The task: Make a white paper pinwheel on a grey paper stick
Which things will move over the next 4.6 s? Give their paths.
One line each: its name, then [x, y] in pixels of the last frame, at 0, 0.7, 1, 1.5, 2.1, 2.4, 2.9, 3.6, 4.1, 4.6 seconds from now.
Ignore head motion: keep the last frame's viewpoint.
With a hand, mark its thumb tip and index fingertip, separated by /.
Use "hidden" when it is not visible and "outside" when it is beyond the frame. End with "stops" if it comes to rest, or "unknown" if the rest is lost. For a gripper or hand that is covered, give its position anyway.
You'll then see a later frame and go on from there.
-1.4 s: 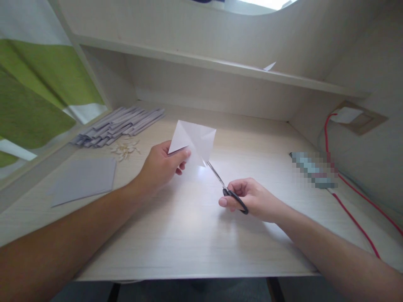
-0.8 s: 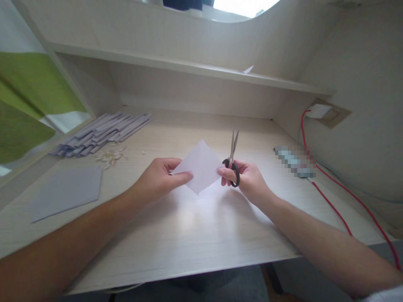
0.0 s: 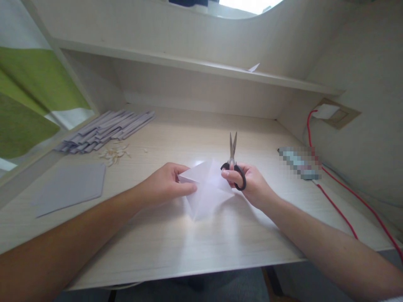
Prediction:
white creased paper square: [205, 185] [210, 172] [209, 169] [203, 163] [187, 144] [184, 140] [187, 144] stops
black-handled scissors: [232, 163] [242, 162] [236, 165] [232, 164] [219, 184] stops
left hand: [197, 189]/[200, 191] [205, 184]/[200, 192] [205, 178]/[200, 188] [198, 169]/[194, 179] [183, 152]/[179, 165] [178, 151]/[178, 162] [183, 154]/[180, 167] stops
right hand: [221, 173]/[227, 181] [223, 175]/[227, 180] [221, 175]/[225, 181] [219, 173]/[222, 180] [211, 199]/[222, 201] [210, 199]/[222, 202] [210, 206]/[223, 206] [210, 204]/[223, 205] [209, 199]/[223, 203] [209, 198]/[224, 203]

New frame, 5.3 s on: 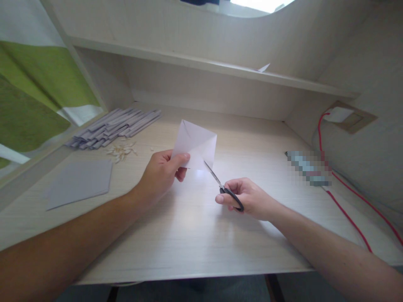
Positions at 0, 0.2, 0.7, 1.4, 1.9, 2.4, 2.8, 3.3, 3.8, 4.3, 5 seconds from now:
white creased paper square: [195, 147] [195, 147] [199, 153] [203, 157] [203, 157] [202, 158] [202, 158] [202, 157] [198, 150] [204, 184] [216, 171]
black-handled scissors: [223, 187] [223, 187] [224, 187] [224, 187] [224, 186] [223, 185] [223, 185] [223, 185] [223, 190] [243, 168] [246, 167]
left hand: [191, 156]/[185, 171] [191, 157]/[185, 171] [196, 162]/[187, 178] [199, 166]/[190, 183] [199, 166]/[190, 182] [199, 166]/[190, 182] [200, 166]/[189, 183] [198, 166]/[191, 181] [191, 157]/[186, 166] [200, 182]/[194, 189] [208, 182]/[201, 193]
right hand: [213, 200]/[230, 204] [213, 200]/[232, 204] [215, 200]/[231, 204] [214, 198]/[230, 204] [214, 198]/[230, 204] [214, 198]/[231, 203] [214, 200]/[231, 203] [214, 199]/[231, 203] [213, 206]/[229, 208] [224, 182]/[228, 180] [226, 178]/[229, 182]

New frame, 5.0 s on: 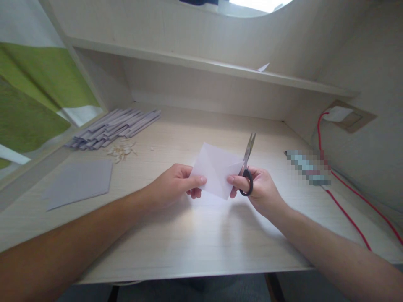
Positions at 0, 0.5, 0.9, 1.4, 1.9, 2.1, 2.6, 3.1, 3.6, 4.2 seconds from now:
white creased paper square: [216, 170] [195, 148] [189, 143] [196, 147] stops
black-handled scissors: [246, 166] [231, 172] [223, 188] stops
left hand: [208, 182]/[202, 193] [191, 157]/[185, 171] [184, 152]/[181, 166] [191, 158]/[182, 175] stops
right hand: [226, 178]/[229, 181] [220, 183]/[223, 189] [215, 202]/[226, 206] [216, 204]/[225, 204] [215, 205]/[223, 204] [215, 203]/[224, 205] [214, 201]/[228, 205] [214, 201]/[229, 205] [214, 200]/[231, 203] [214, 198]/[232, 201]

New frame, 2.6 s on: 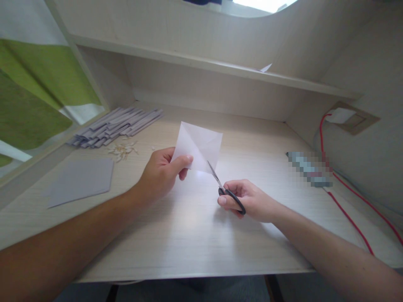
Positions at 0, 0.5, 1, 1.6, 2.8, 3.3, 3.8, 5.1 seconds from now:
white creased paper square: [197, 148] [196, 149] [195, 150] [197, 149] [204, 157] stops
left hand: [193, 157]/[185, 175] [193, 157]/[185, 175] [193, 157]/[184, 174] [195, 158]/[186, 174] [203, 168]/[190, 184] stops

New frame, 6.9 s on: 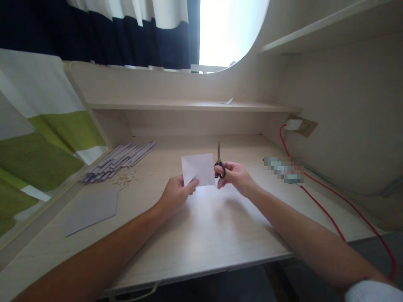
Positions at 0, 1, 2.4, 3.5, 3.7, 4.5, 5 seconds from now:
white creased paper square: [198, 169] [207, 182] [190, 181] stops
black-handled scissors: [219, 164] hidden [218, 175] stops
left hand: [199, 179]/[194, 190] [198, 185]/[191, 176] [193, 181]/[193, 183] stops
right hand: [216, 166]/[217, 172] [210, 190]/[210, 190] [209, 197]/[205, 197] [208, 195]/[205, 194] [208, 196]/[205, 196] [207, 197]/[206, 194] [207, 195]/[211, 190]

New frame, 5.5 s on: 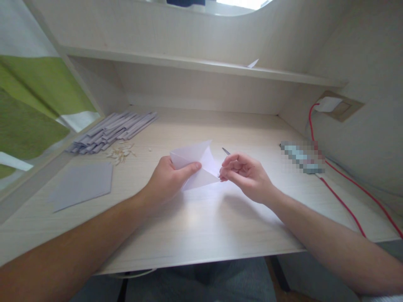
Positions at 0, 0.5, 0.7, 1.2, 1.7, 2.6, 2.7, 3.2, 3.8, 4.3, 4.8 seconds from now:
white creased paper square: [195, 164] [194, 161] [193, 160] [189, 154] [177, 146] [175, 146] [175, 146] [175, 146] [175, 145] [175, 145] [183, 151]
black-handled scissors: [227, 152] [235, 161] [239, 162] [236, 168] [224, 177] [223, 177] [223, 177] [223, 177] [224, 177] [224, 177] [228, 173]
left hand: [203, 166]/[199, 167] [201, 161]/[197, 163] [200, 161]/[196, 163] [192, 153]/[191, 146] [180, 143]/[175, 124] [180, 144]/[176, 141] [180, 144]/[175, 141] [180, 144]/[176, 141] [180, 143]/[175, 138] [180, 143]/[176, 141] [189, 152]/[186, 155]
right hand: [223, 171]/[224, 167] [237, 160]/[242, 161] [242, 168]/[248, 170] [240, 173]/[244, 174] [223, 196]/[223, 188] [220, 195]/[226, 191] [220, 196]/[226, 191] [220, 195]/[227, 192] [220, 194]/[234, 190] [221, 195]/[235, 190] [223, 182]/[235, 175]

